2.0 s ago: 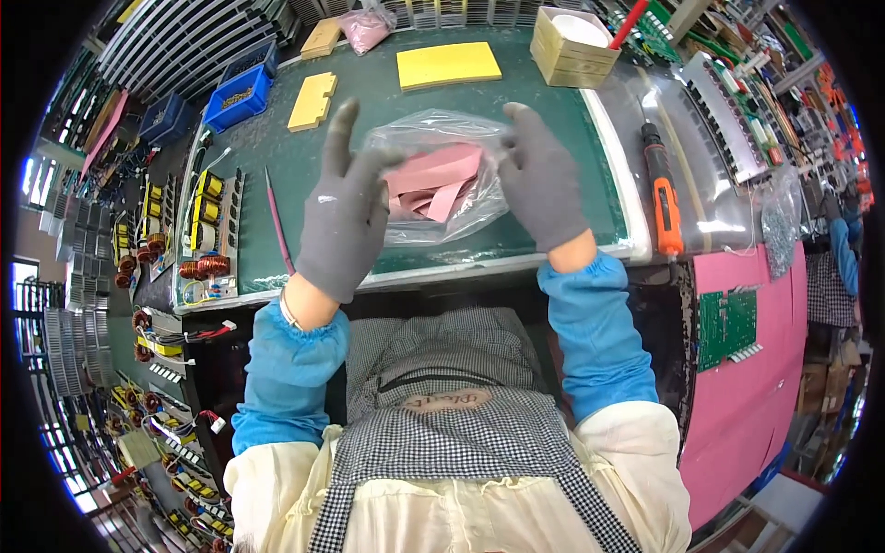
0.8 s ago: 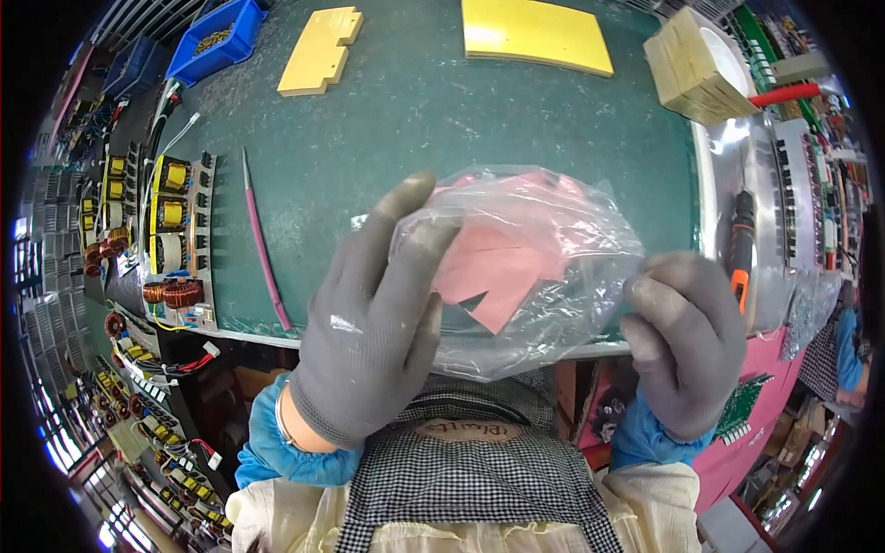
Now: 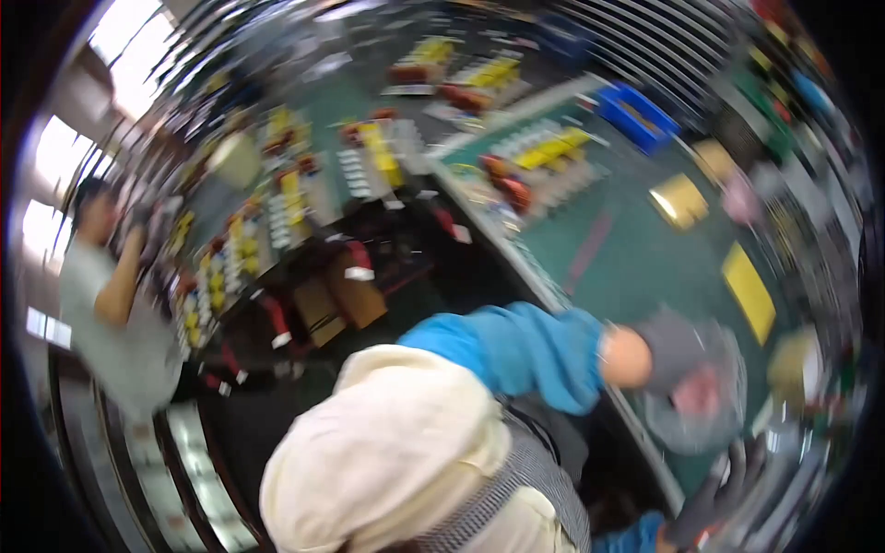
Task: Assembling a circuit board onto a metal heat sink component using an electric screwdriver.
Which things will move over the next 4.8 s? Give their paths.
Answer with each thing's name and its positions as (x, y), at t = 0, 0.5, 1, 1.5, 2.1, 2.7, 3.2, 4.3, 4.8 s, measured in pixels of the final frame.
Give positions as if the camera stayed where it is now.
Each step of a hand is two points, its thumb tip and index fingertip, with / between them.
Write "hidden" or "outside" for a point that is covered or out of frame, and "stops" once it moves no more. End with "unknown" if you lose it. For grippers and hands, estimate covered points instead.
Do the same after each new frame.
clear plastic bag of pink pads: (696, 390) (689, 361) (694, 344) (711, 371) (707, 343) (757, 409) (755, 420) (763, 386) (763, 386)
stack of yellow rectangular sheets: (748, 292) (748, 292) (748, 292) (748, 292) (748, 292) (748, 304) (735, 292) (732, 279) (732, 279)
left hand: (667, 369)/(692, 345) (685, 330)/(722, 311) (704, 317)/(733, 294) (709, 345)/(732, 310) (708, 310)/(736, 288) (721, 305)/(765, 275) (713, 294)/(746, 262) (702, 280)/(720, 254) (709, 327)/(724, 314)
right hand: (731, 459)/(747, 438) outside outside outside (717, 372)/(738, 351) (763, 453)/(773, 444) (769, 453)/(780, 442) (833, 225)/(849, 233) (828, 200)/(837, 198)

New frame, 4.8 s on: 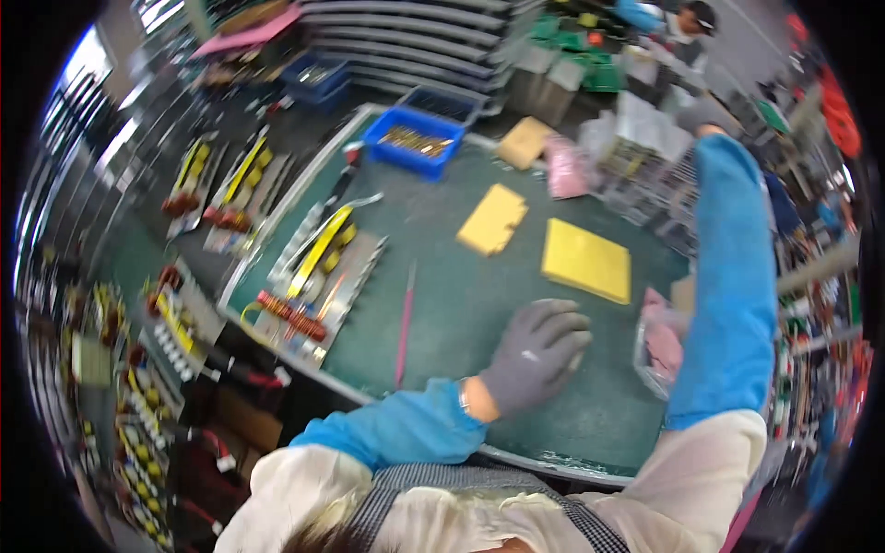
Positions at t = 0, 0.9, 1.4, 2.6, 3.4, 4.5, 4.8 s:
aluminium heat sink: hidden (579, 444) (599, 432) (581, 440) (581, 440) (561, 385) (556, 394)
aluminium heat sink: hidden (583, 408) (601, 402) (587, 375) (603, 405) stops
left hand: (575, 351)/(587, 335) (522, 351)/(522, 313) (534, 407)/(520, 344) (539, 353)/(544, 298) (548, 284)/(534, 247) (538, 405)/(512, 334) (525, 417)/(497, 345)
right hand: (678, 115)/(689, 107) (573, 422)/(595, 372) (569, 453)/(619, 405) (533, 462)/(570, 412) (593, 489)/(627, 451) (604, 413)/(620, 370) (614, 426)/(629, 389)

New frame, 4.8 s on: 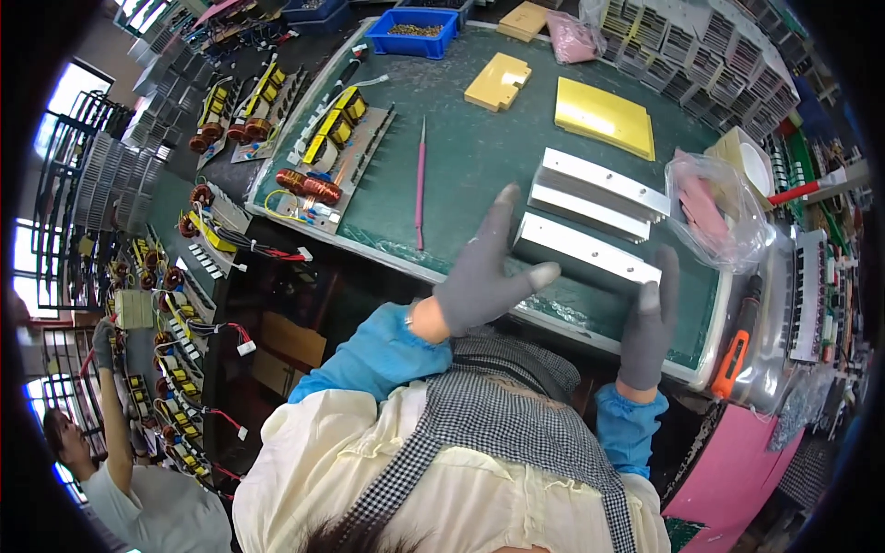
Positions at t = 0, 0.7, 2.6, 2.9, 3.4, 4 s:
aluminium heat sink: (588, 256) (560, 254) stops
large circuit board with yellow transformers and wires: (332, 155) (339, 152) (390, 170) (407, 184) (398, 164) (400, 167)
left hand: (548, 265)/(512, 190) (344, 137)/(312, 124) (370, 137)/(373, 127) (477, 105)/(506, 97) (343, 137)/(340, 164) (352, 183)/(364, 148)
right hand: (652, 285)/(666, 251) (703, 333)/(714, 306) (452, 200)/(455, 189) (407, 140)/(412, 126) (387, 149)/(412, 134) (385, 167)/(409, 148)

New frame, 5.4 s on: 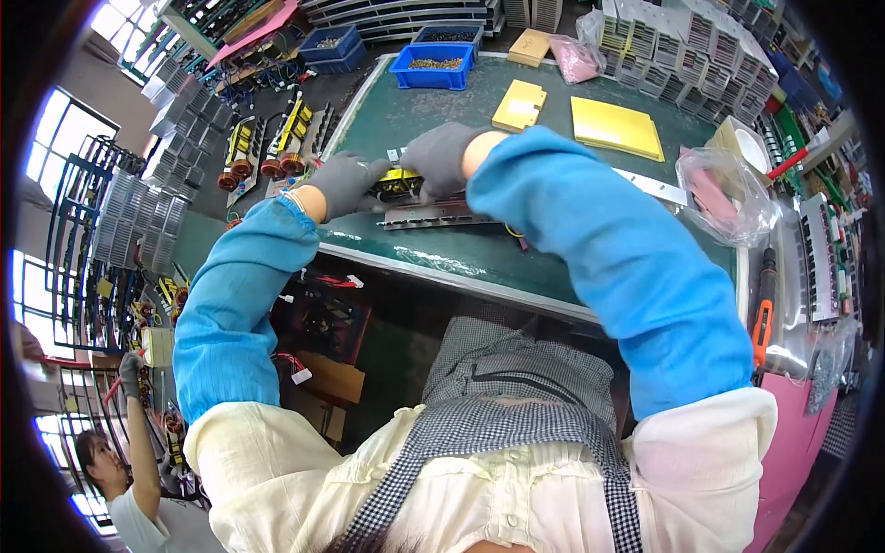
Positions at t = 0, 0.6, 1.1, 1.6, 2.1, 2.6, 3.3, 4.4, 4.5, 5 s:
large circuit board with yellow transformers and wires: (426, 194) (439, 202) (443, 191) (450, 186) (450, 183) (447, 120) (695, 87) (776, 224) (805, 175) (695, 205)
left hand: (377, 209)/(386, 169) (436, 197)/(444, 163) (414, 200)/(411, 167) (421, 200)/(416, 166) (419, 196)/(417, 165) (386, 136)/(388, 95) (615, 68)/(626, 18) (804, 178)/(752, 99) unknown
right hand: (430, 194)/(424, 171) (465, 184)/(467, 175) (470, 181)/(465, 177) (500, 181)/(497, 175) (516, 221)/(515, 213) (604, 137)/(611, 128) (739, 177)/(771, 132) (830, 270)/(852, 258) (850, 261)/(861, 235) (751, 206)/(737, 192)

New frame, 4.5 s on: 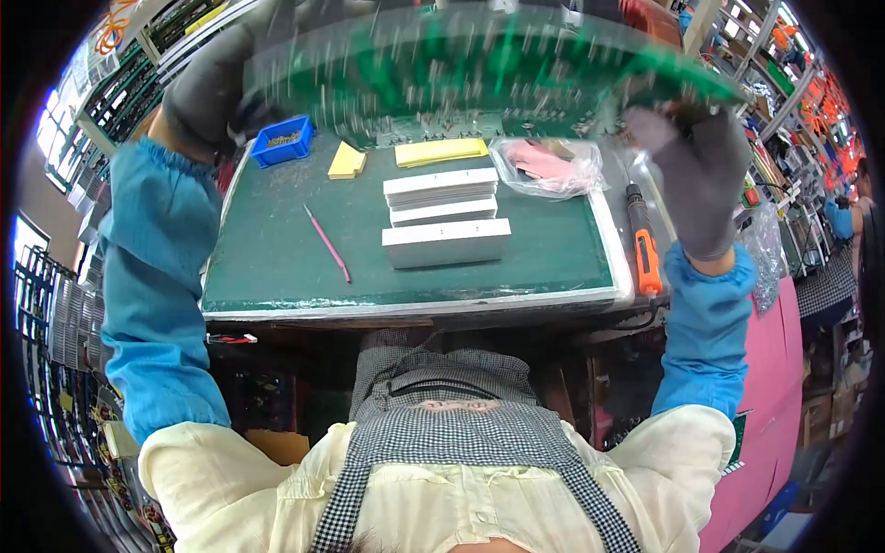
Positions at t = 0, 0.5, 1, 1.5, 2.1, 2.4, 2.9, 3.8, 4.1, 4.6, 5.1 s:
aluminium heat sink: (445, 243) (445, 243) (445, 243) (445, 243) (409, 235) hidden hidden hidden hidden hidden hidden
large circuit board with yellow transformers and wires: (477, 76) (492, 174) (489, 191) (488, 196) (492, 206) (485, 206) (479, 206) stops
left hand: outside/(380, 16) (402, 151)/(409, 181) (420, 182)/(411, 215) (395, 206)/(380, 201) (406, 258)/(405, 229) (406, 252)/(417, 211) (406, 253)/(426, 219) stops
right hand: (630, 113)/(637, 81) (554, 148)/(543, 145) (538, 162)/(528, 170) (535, 166)/(524, 166) (538, 174)/(527, 181) (538, 188)/(534, 193) (533, 185)/(527, 186) (528, 183)/(522, 182) (528, 185)/(521, 183) (528, 185)/(521, 183) (539, 184)/(565, 154)

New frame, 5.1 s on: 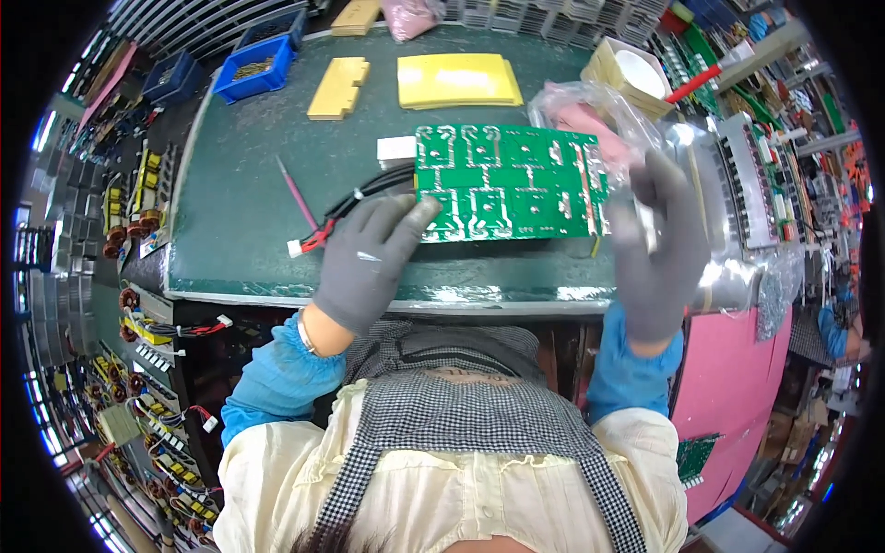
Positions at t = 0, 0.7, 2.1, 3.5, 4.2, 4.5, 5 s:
large circuit board with yellow transformers and wires: (509, 182) (509, 180) (517, 184) (532, 176) (528, 181) stops
left hand: (406, 241)/(434, 205) (274, 51)/(265, 39) (356, 66)/(382, 61) (529, 197)/(525, 182) (465, 185)/(469, 190) (458, 197)/(462, 200) (462, 191)/(463, 193)
right hand: (609, 201)/(648, 164) (449, 293)/(451, 245) (436, 273)/(440, 254) (709, 207)/(701, 193) (707, 133)/(699, 131) (670, 89)/(668, 92) (679, 116)/(683, 120)

